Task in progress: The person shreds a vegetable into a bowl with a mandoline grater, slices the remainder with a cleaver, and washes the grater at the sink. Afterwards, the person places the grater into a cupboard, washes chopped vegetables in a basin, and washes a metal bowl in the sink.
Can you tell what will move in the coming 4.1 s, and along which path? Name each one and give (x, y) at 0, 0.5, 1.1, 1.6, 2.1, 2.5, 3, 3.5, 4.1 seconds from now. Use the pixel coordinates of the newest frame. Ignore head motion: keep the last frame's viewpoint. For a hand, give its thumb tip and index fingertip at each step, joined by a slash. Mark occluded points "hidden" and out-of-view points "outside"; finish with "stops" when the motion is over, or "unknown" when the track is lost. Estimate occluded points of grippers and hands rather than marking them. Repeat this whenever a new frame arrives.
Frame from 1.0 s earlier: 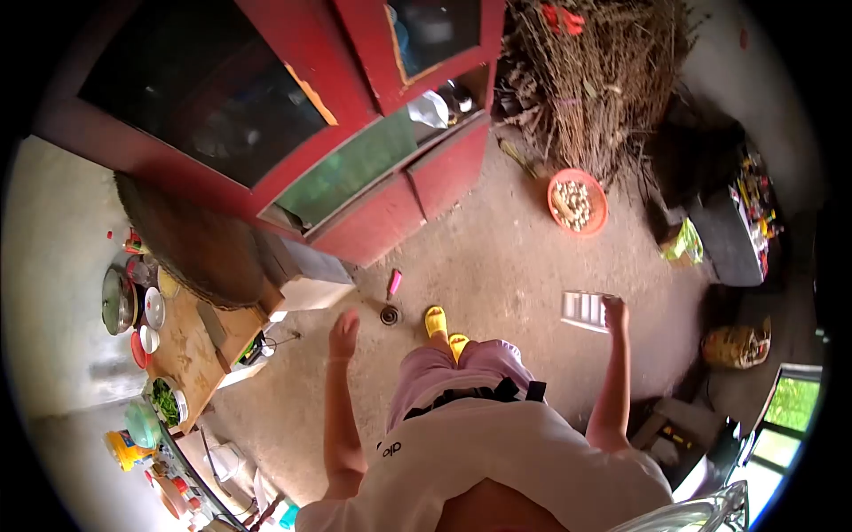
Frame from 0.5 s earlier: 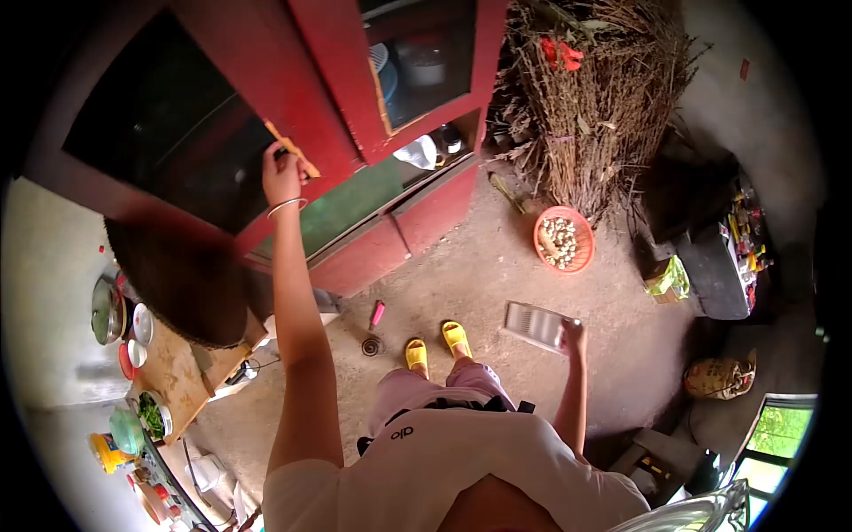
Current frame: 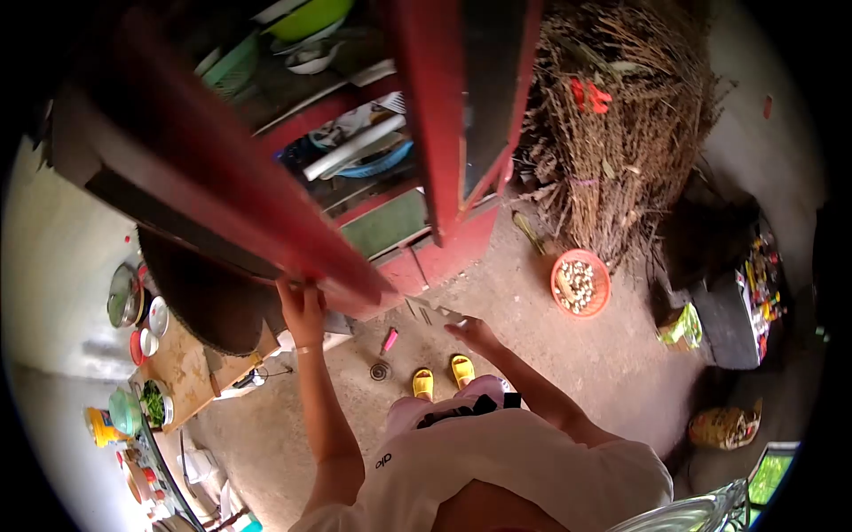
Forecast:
flat mandoline grater: (434, 313) (270, 231) (228, 219) hidden hidden hidden hidden hidden hidden
red cupboard door with dark pane: (206, 206) (149, 379) (145, 375) (221, 167) (215, 149) (231, 162) (231, 162) hidden hidden
red cupboard door with dark pane: (473, 100) (473, 100) (473, 100) (474, 76) (450, 63) (433, 58) hidden hidden hidden
left hand: (309, 281)/(299, 271) (260, 385)/(247, 374) (267, 381)/(255, 369) (325, 249)/(311, 236) (329, 205)/(309, 189) (368, 368)/(374, 369) outside/(350, 531) outside outside
right hand: (447, 329)/(459, 324) (298, 260)/(312, 246) (298, 232)/(296, 198) (407, 241)/(403, 232) (402, 209)/(408, 207) (390, 252)/(386, 240) (356, 530)/outside outside outside

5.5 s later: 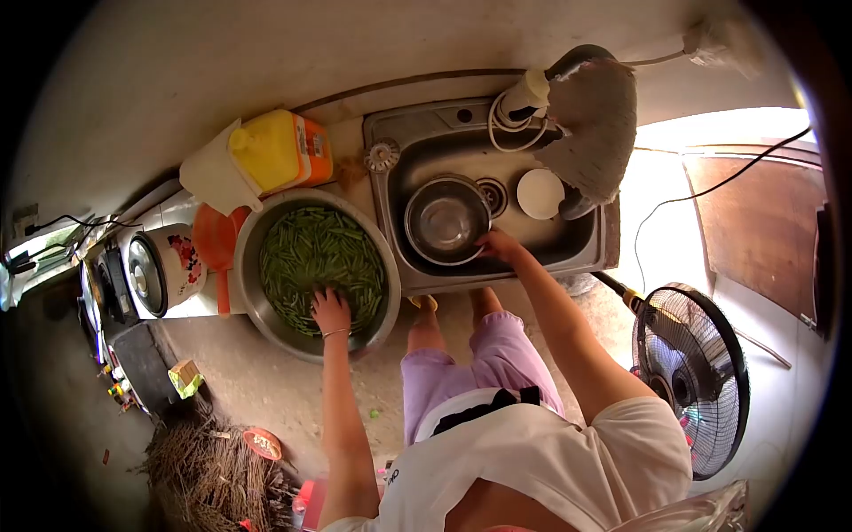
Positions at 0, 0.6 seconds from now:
right hand: (476, 242)/(473, 232) (474, 254)/(460, 263)

